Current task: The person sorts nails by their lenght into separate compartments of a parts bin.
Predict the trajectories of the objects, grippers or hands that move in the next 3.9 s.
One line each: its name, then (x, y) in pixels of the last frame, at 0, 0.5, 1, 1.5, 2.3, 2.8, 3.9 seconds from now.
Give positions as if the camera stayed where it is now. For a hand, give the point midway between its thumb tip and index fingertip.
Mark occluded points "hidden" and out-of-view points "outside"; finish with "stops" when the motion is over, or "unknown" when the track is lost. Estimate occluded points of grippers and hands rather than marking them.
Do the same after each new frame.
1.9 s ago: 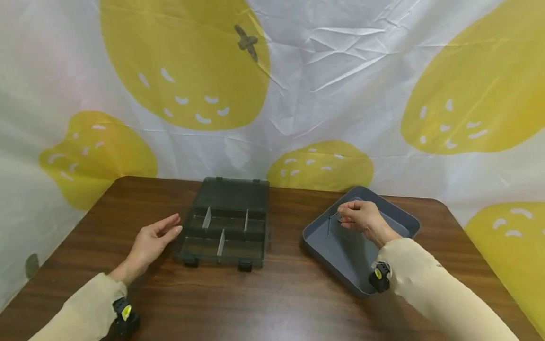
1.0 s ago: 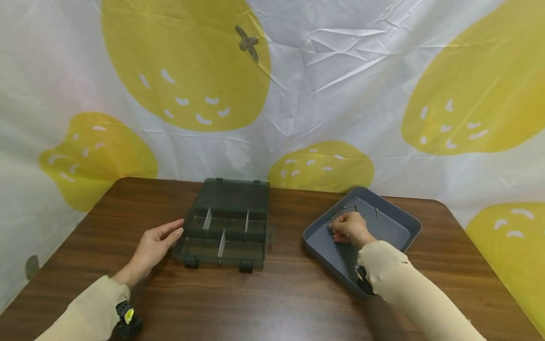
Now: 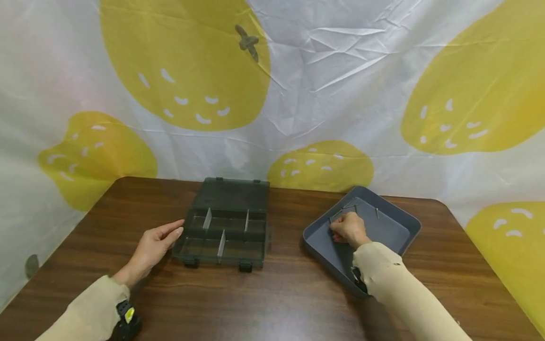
long metal nail: (330, 224) (333, 223) (320, 208) (270, 207) (238, 214) (234, 218) hidden
right hand: (332, 226) (333, 223) (319, 206) (273, 206) (243, 211) (240, 216) (239, 216)

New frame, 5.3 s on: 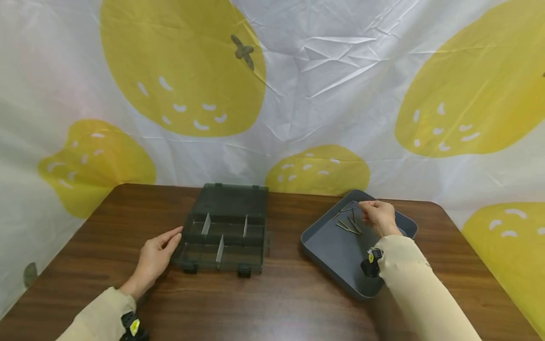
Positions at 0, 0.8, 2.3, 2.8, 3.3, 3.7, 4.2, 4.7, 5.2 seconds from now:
long metal nail: (353, 215) (353, 215) (355, 215) (356, 215) (360, 202) (327, 193) (270, 196) (236, 211) (229, 216)
right hand: (356, 203) (353, 216) (359, 222) (359, 219) (355, 208) (326, 195) (275, 200) (245, 215) (240, 220)

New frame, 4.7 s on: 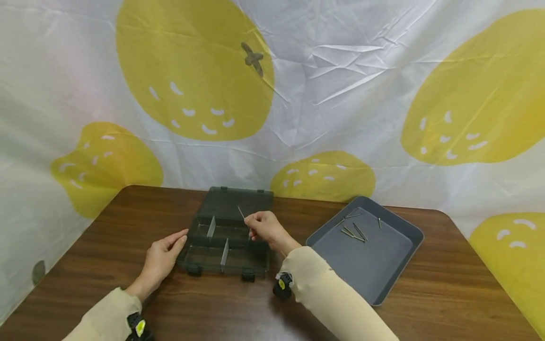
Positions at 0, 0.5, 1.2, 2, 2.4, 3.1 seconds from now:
long metal nail: (242, 214) (235, 220) (233, 224) hidden hidden hidden
right hand: (251, 219) (245, 224) (244, 226) (245, 224) (250, 218) (303, 201)

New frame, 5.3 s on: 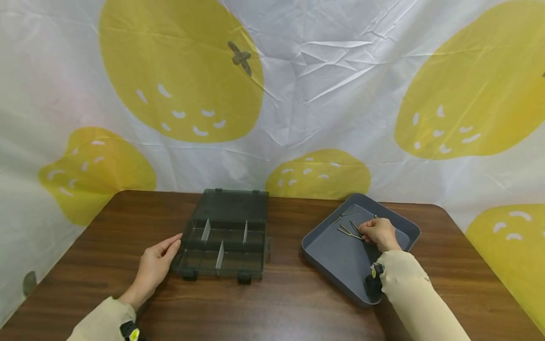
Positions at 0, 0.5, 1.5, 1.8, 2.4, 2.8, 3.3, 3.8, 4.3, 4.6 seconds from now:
long metal nail: (355, 227) (355, 227) (357, 226) (358, 225) (362, 221) (363, 219) (357, 213) (335, 200) (303, 202) (281, 206)
right hand: (357, 227) (357, 228) (359, 229) (359, 228) (360, 225) (360, 223) (355, 214) (334, 201) (303, 202) (283, 205)

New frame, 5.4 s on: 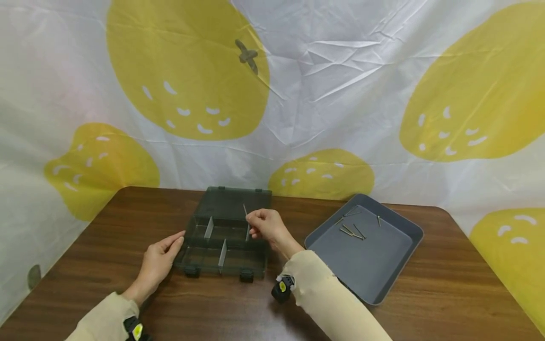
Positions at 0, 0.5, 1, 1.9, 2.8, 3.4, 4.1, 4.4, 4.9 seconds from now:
long metal nail: (246, 213) (238, 216) (234, 220) (231, 227) hidden hidden hidden hidden hidden
right hand: (251, 216) (246, 219) (243, 223) (242, 225) (248, 217) (273, 209) (325, 203) (345, 203) (357, 215)

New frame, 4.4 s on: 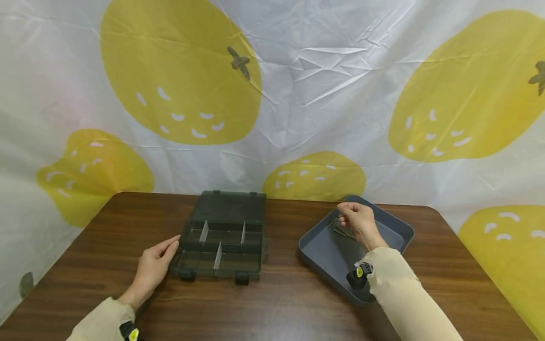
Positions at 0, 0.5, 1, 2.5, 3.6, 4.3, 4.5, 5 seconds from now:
long metal nail: (352, 232) (352, 232) (352, 232) (352, 232) (352, 230) (357, 222) (356, 219) (336, 205)
right hand: (338, 204) (350, 216) (352, 225) (351, 230) (352, 231) (352, 223) (353, 219) (335, 205)

